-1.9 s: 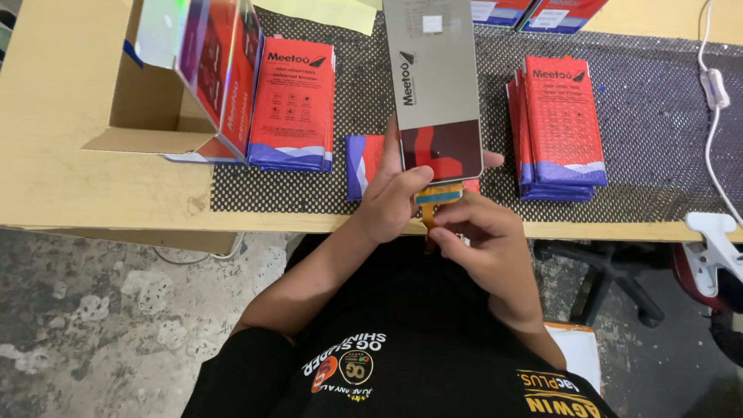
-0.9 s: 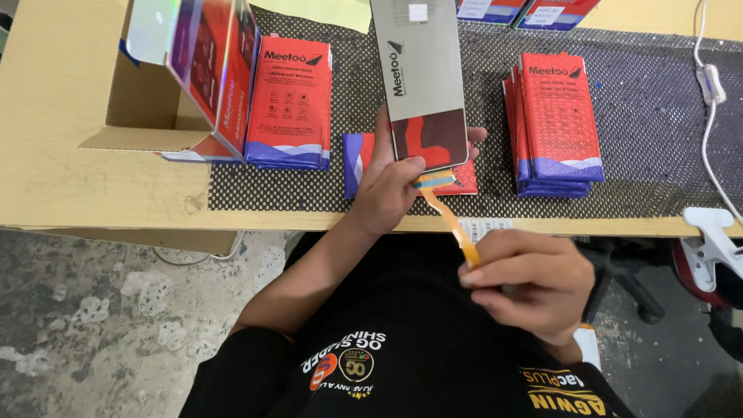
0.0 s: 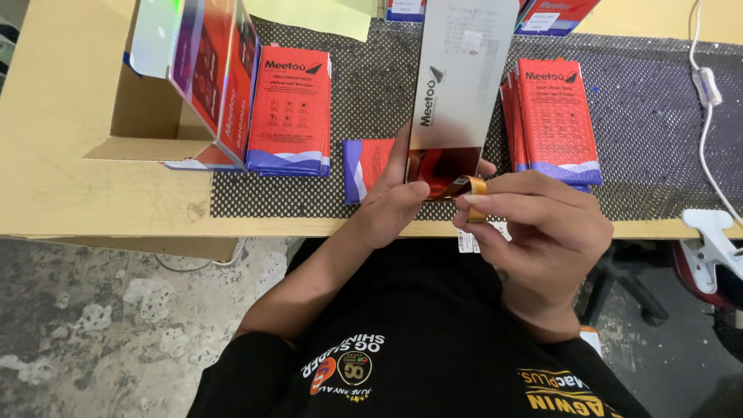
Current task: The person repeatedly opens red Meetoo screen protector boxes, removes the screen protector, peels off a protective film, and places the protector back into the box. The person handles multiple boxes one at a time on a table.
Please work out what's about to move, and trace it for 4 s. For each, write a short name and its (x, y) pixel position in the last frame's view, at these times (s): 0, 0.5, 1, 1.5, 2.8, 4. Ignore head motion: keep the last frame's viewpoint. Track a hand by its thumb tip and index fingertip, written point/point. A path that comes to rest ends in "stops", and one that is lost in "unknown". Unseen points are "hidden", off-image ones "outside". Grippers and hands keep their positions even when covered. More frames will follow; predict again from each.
phone screen with orange flex cable: (460, 93) (462, 101) (465, 113) (476, 103) (474, 159) (453, 163)
left hand: (428, 182)/(429, 120) (421, 196)/(418, 119) (448, 198)/(450, 135) (432, 176)/(450, 117) (405, 209)/(415, 191) (376, 173)/(371, 159)
right hand: (461, 214)/(474, 201) (465, 212)/(476, 198) (506, 203)/(495, 193) (455, 184)/(479, 121) (559, 143)/(565, 148) (525, 211)/(526, 204)

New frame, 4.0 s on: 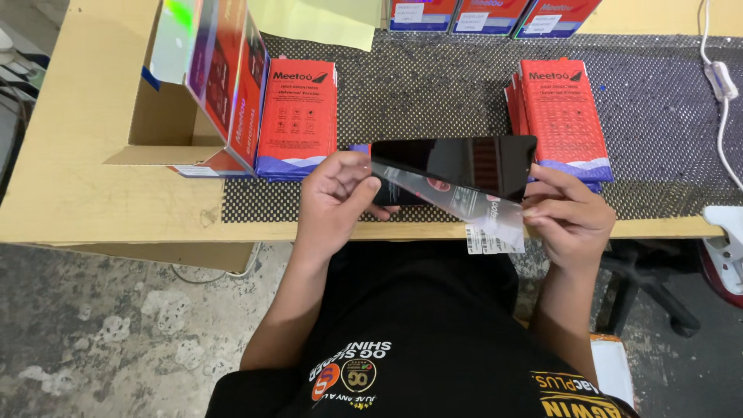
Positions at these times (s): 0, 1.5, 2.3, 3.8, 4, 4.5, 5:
phone screen with orange flex cable: (453, 170) (454, 164) (456, 167) (459, 169) (462, 172) (458, 188) (456, 191)
left hand: (377, 180)/(372, 167) (377, 181)/(375, 153) (381, 182)/(381, 150) (381, 182)/(383, 152) (388, 188)/(389, 161) (384, 183)/(380, 185) (385, 180)/(388, 177)
right hand: (528, 215)/(529, 208) (526, 225)/(527, 218) (532, 225)/(535, 220) (534, 215)/(539, 210) (544, 215)/(545, 207) (542, 204)/(565, 197) (537, 212)/(543, 207)

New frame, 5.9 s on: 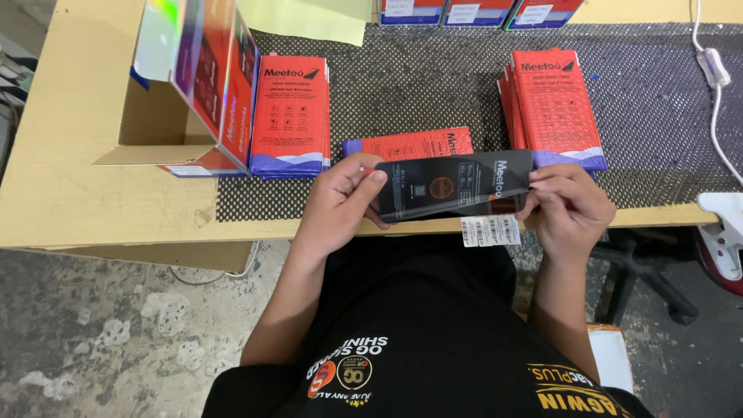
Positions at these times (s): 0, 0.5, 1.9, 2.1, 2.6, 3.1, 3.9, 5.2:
phone screen with orange flex cable: (454, 186) (454, 191) (460, 200) (457, 203) (446, 174) (443, 167) (427, 127) (427, 123)
left hand: (383, 175)/(390, 173) (380, 174)/(390, 176) (382, 173)/(389, 176) (380, 174)/(387, 178) (368, 170)/(373, 163) (364, 167)/(373, 161) (344, 155)/(350, 149) (439, 218)/(435, 131)
right hand: (543, 186)/(538, 187) (546, 177)/(543, 181) (561, 225)/(562, 216) (544, 227)/(555, 232) (503, 291)/(504, 185) (436, 292)/(434, 182) (491, 277)/(493, 173) (421, 216)/(439, 161)

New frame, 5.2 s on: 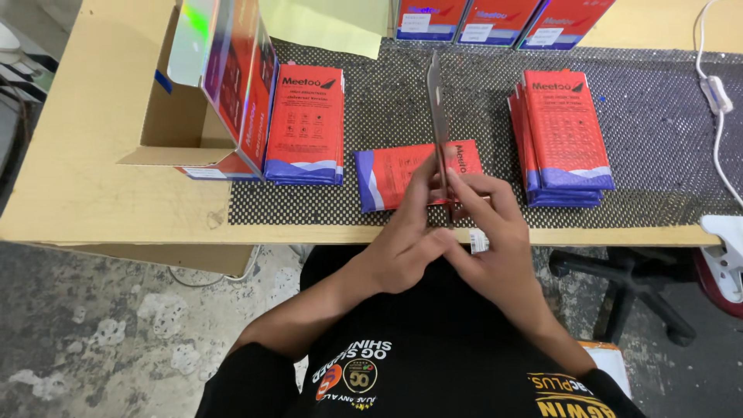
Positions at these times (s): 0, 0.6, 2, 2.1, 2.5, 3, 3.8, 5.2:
phone screen with orange flex cable: (441, 137) (393, 121) (415, 143) (416, 144) (407, 136) (438, 143) (445, 154) (450, 157)
white barcode sticker: (514, 240) (514, 240) (514, 240) (514, 240) (514, 240) (522, 241) (549, 236) (447, 178)
left hand: (450, 228)/(447, 145) (407, 222)/(409, 142) (407, 201)/(424, 151) (408, 203)/(427, 147) (395, 204)/(405, 148) (413, 214)/(456, 182) (413, 218)/(456, 187) (413, 227)/(437, 197)
right hand: (431, 227)/(451, 174) (425, 246)/(423, 230) (421, 225)/(434, 264) (420, 229)/(434, 268) (433, 239)/(427, 258) (534, 238)/(527, 265) (555, 234)/(554, 257) (436, 170)/(459, 179)

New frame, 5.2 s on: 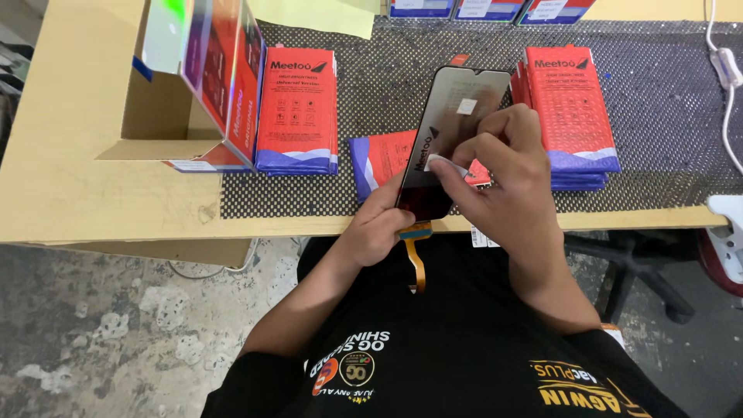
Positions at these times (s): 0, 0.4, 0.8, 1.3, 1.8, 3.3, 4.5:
phone screen with orange flex cable: (448, 142) (451, 144) (439, 142) (441, 144) (412, 124) (572, 160) (544, 173)
red Meetoo sleeve: (395, 163) (395, 163) (395, 163) (395, 163) (395, 163) (413, 161) (480, 187)
white barcode sticker: (446, 165) (448, 166) (429, 163) (429, 166) (412, 140) hidden hidden
left hand: (412, 216)/(436, 184) (414, 214)/(440, 179) (405, 218)/(427, 175) (401, 218)/(424, 185) (398, 206)/(418, 149) (449, 202)/(432, 138) (479, 230)/(488, 136)
right hand: (434, 156)/(459, 166) (433, 162)/(461, 164) (439, 155)/(493, 122) (448, 160)/(498, 112) (426, 291)/(445, 269) (546, 195)/(577, 163) (521, 226)/(527, 183)

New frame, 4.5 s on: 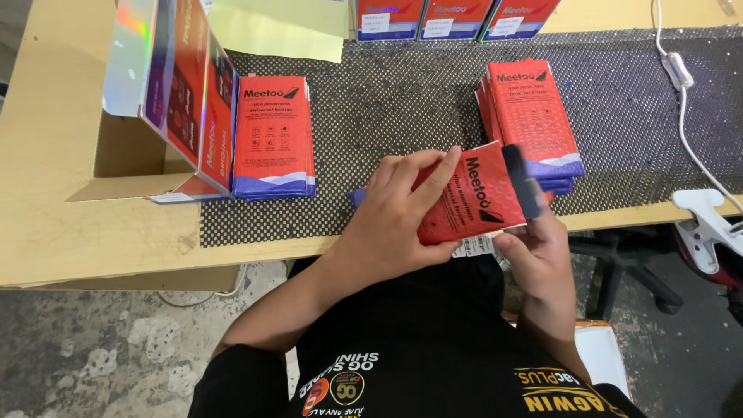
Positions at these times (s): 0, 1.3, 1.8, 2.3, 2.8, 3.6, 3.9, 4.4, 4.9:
red Meetoo sleeve: (453, 200) (552, 113) (545, 115) (542, 115) (537, 119) stops
red Meetoo sleeve: (272, 136) (272, 136) (272, 136) (272, 136) (272, 136) (275, 142) (283, 151) (307, 154) (407, 167)
left hand: (458, 241)/(458, 150) (536, 188)/(546, 139) (530, 176)/(538, 139) (525, 194)/(528, 142) (333, 209)/(352, 178) (296, 207)/(307, 179) (272, 209)/(287, 187) (275, 207)/(284, 191) (331, 189)/(373, 201)
right hand: (499, 233)/(503, 191) (575, 140)/(606, 108) (552, 152)/(592, 116) (553, 156)/(595, 117) (535, 198)/(530, 197) (449, 246)/(444, 244) (445, 262)/(437, 265) (443, 266)/(432, 256) (496, 180)/(513, 162)

